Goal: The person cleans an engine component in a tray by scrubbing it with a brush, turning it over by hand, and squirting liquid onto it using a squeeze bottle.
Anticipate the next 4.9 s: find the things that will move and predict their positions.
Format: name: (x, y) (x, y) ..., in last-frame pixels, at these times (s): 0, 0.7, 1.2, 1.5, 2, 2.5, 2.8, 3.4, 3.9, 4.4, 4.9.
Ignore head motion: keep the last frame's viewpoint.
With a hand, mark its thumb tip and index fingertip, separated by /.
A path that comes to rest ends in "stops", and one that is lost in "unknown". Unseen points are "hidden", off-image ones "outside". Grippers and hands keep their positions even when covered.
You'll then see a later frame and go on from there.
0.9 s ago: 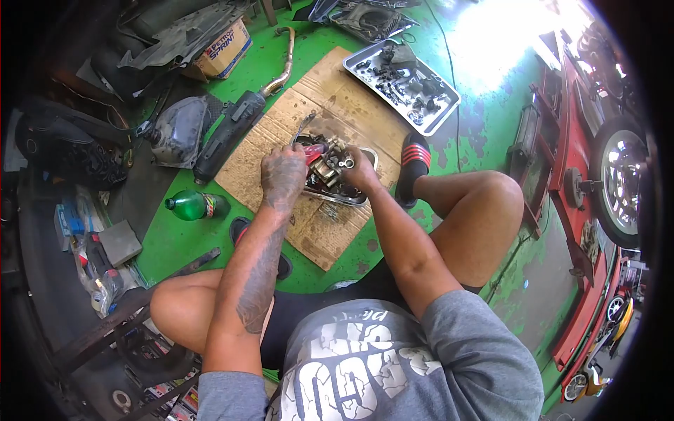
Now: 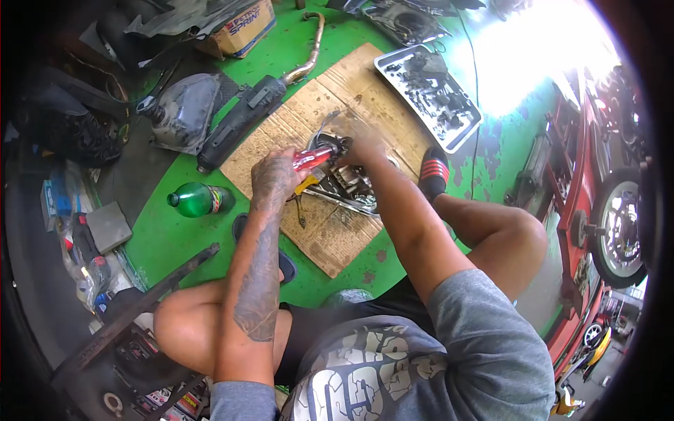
metal engine cylinder head: (339, 158) (341, 158) (345, 159) (353, 150) (358, 157) (349, 159) (350, 156) (355, 163) (354, 158) stops
squeeze bottle of red liquid: (310, 159) (323, 147) (345, 152) (339, 159) (344, 166) (331, 179) (337, 180) (316, 160) (355, 175) (342, 181) (328, 180)
left hand: (307, 172)/(294, 155) (313, 160)/(300, 142) (331, 167)/(320, 146) (325, 171)/(315, 155) (334, 180)/(327, 159) (320, 195)/(318, 172) (324, 194)/(321, 172) (303, 175)/(299, 157) (344, 190)/(337, 171) (333, 199)/(327, 177) (320, 199)/(311, 172)
right hand: (339, 165)/(355, 147) (342, 165)/(360, 135) (342, 170)/(365, 142) (351, 157)/(374, 142) (367, 155)/(369, 150) (374, 153)/(371, 158) (377, 153)/(369, 158) (378, 159)/(373, 160) (371, 152)/(377, 157) (381, 150)/(369, 159) (388, 150)/(366, 154)

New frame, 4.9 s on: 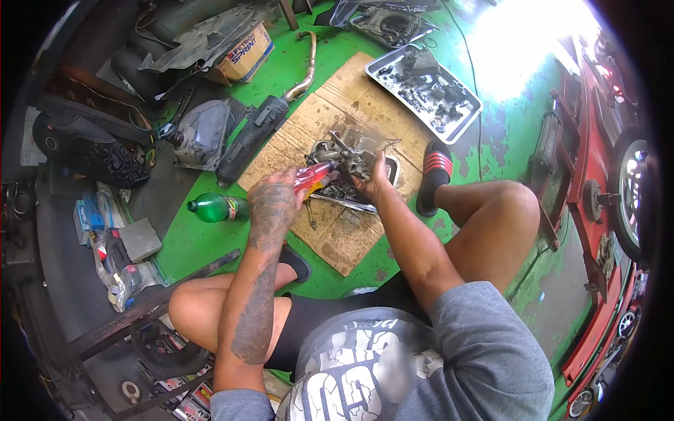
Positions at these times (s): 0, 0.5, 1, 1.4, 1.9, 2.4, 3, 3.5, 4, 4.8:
metal engine cylinder head: (354, 159) (356, 154) (351, 155) (345, 166) (345, 165) (333, 148) (344, 127) (351, 139) (351, 146) (346, 127)
squeeze bottle of red liquid: (310, 176) (286, 176) (289, 175) (288, 179) (292, 179) (295, 176) (263, 169) (271, 181) (279, 183) (279, 183)
left hand: (304, 192)/(294, 170) (286, 189)/(272, 175) (289, 191)/(273, 176) (288, 194)/(274, 177) (290, 191)/(278, 174) (299, 190)/(291, 174) (273, 171)/(264, 161) (286, 173)/(279, 165) (253, 180)/(253, 161) (198, 202)/(195, 176)
right hand: (379, 147)/(361, 154) (385, 153)/(362, 160) (375, 157)/(350, 168) (373, 153)/(360, 163) (357, 158)/(364, 156) (334, 153)/(350, 122) (346, 143)/(360, 113) (350, 156)/(360, 142) (345, 151)/(361, 154) (381, 137)/(355, 139)

